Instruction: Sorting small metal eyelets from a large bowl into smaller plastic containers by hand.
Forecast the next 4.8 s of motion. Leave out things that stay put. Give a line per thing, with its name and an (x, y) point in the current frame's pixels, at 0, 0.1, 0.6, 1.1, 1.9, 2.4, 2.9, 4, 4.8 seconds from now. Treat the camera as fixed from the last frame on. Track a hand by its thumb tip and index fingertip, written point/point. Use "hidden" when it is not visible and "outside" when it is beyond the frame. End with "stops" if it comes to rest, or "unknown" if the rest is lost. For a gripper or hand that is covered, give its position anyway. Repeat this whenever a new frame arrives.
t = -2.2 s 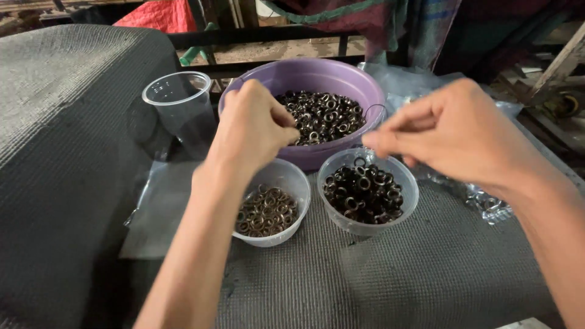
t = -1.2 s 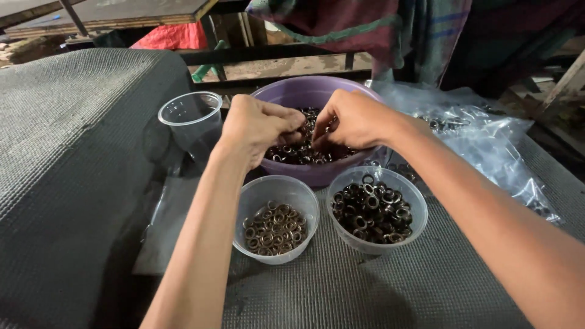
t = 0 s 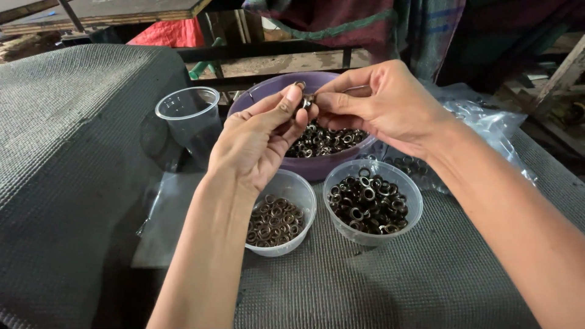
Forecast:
small bunch of metal eyelets: (304, 99) (302, 98) (246, 139) (248, 159) (246, 164) (263, 158) (315, 157) (301, 162) (317, 152)
left hand: (296, 96)/(302, 91) (293, 96)/(300, 93) (238, 137)/(247, 131) (239, 153)/(246, 143) (236, 151)/(243, 146) (251, 147)/(257, 142) (305, 156)/(309, 144) (295, 169)/(299, 156) (310, 158)/(320, 158)
right hand: (320, 104)/(309, 99) (322, 109)/(315, 101) (249, 144)/(245, 141) (254, 147)/(248, 141) (281, 150)/(278, 143) (316, 154)/(309, 145) (318, 162)/(310, 144) (306, 173)/(304, 143) (336, 150)/(324, 135)

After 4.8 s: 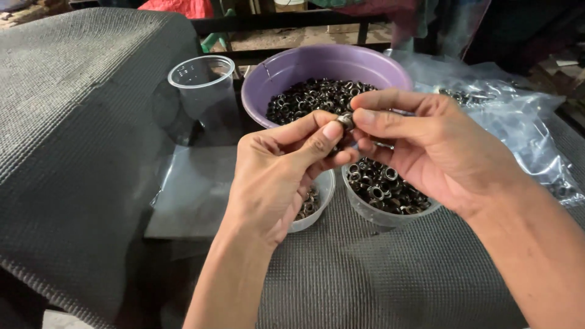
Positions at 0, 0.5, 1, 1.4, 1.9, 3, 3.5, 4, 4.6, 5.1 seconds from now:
small bunch of metal eyelets: (344, 123) (351, 141) (374, 133) (354, 139) (357, 134) (362, 129) (358, 144) hidden hidden (367, 128)
left hand: (338, 128)/(349, 129) (350, 135)/(354, 134) (377, 138)/(383, 136) (349, 131)/(358, 123) (350, 130)/(352, 118) (362, 147)/(363, 118) (357, 148)/(358, 121) (360, 155)/(353, 124) (364, 136)/(358, 120) (362, 136)/(325, 113)
right hand: (363, 123)/(351, 106) (410, 146)/(424, 102) (372, 142)/(370, 124) (394, 147)/(386, 138) (357, 146)/(352, 133) (367, 125)/(356, 135) (384, 131)/(377, 121) (407, 127)/(393, 124) (364, 154)/(360, 128) (373, 130)/(368, 119)

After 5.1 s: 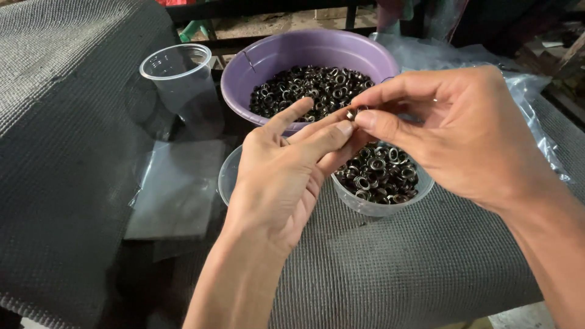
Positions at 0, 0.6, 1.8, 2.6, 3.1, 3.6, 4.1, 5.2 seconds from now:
small bunch of metal eyelets: hidden hidden hidden hidden (298, 73) (289, 60) (294, 73) (285, 58)
dark metal eyelet: (351, 115) (390, 87) hidden hidden hidden hidden hidden hidden
left hand: (345, 125)/(309, 102) (342, 109)/(346, 99) (391, 123)/(396, 119) (280, 114)/(292, 102) (299, 58)/(292, 54) (282, 51)/(277, 47) (293, 55)/(288, 52) (281, 48)/(282, 48)
right hand: (357, 118)/(352, 106) (401, 81)/(386, 106) (407, 125)/(404, 104) (356, 94)/(310, 113) (327, 86)/(308, 78) (293, 64)/(294, 53) (313, 58)/(314, 42) (405, 130)/(388, 104)

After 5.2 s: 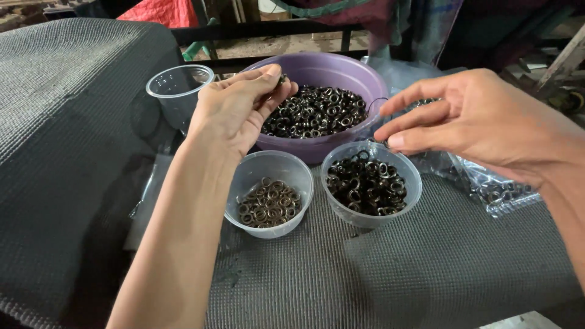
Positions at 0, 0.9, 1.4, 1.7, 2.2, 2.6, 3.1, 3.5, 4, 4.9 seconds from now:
small bunch of metal eyelets: (282, 80) (292, 90) (262, 101) (238, 158) (246, 159) (242, 160) (237, 161) (232, 166) (225, 171) (338, 149)
bronze metal eyelet ring: hidden hidden hidden hidden (256, 156) (265, 146) (262, 158) (251, 171) hidden hidden
left hand: (279, 71)/(279, 71) (292, 69)/(290, 75) (257, 92)/(264, 94) (229, 151)/(232, 145) (241, 166)/(243, 155) (239, 164)/(238, 155) (237, 163)/(235, 158) (234, 167)/(233, 164) (227, 169)/(226, 167) (335, 149)/(334, 130)
right hand: (391, 146)/(376, 123) (294, 91)/(290, 82) (290, 98)/(291, 106) (241, 158)/(239, 146) (255, 164)/(249, 155) (266, 152)/(260, 140) (263, 162)/(265, 159) (249, 176)/(251, 161) (272, 161)/(259, 164) (360, 144)/(352, 135)

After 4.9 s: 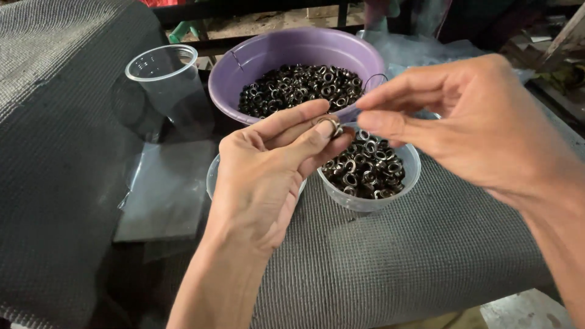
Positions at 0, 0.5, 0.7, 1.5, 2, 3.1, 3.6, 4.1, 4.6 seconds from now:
small bunch of metal eyelets: (334, 128) (320, 127) (325, 134) hidden hidden hidden hidden hidden hidden
left hand: (330, 128)/(329, 107) (316, 125)/(316, 115) (321, 133)/(321, 121) (241, 158)/(229, 142) (343, 133)/(346, 120) (255, 159)/(262, 187) (380, 156)/(375, 138) (275, 105)/(288, 102) (270, 114)/(271, 97)
right hand: (357, 122)/(349, 113) (349, 128)/(343, 113) (335, 142)/(325, 122) (296, 136)/(293, 130) (379, 120)/(376, 116) (366, 133)/(362, 126) (392, 126)/(391, 121) (333, 75)/(332, 68) (317, 111)/(305, 116)

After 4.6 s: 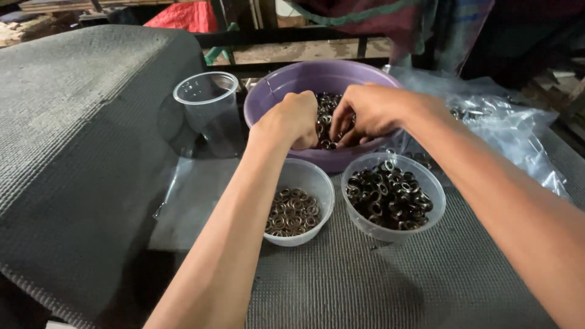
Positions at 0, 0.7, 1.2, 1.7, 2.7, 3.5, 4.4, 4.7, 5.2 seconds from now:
left hand: (300, 142)/(301, 126) (286, 137)/(310, 134) (306, 130)/(314, 124) (319, 129)/(323, 114) (298, 136)/(323, 130) (299, 138)/(327, 147) (295, 141)/(325, 152) stops
right hand: (344, 142)/(332, 145) (353, 138)/(316, 146) (329, 132)/(328, 126) (324, 117)/(318, 111) (334, 131)/(334, 124) (405, 178)/(403, 172) (398, 179)/(400, 178) (395, 197)/(389, 188) (407, 176)/(405, 175)

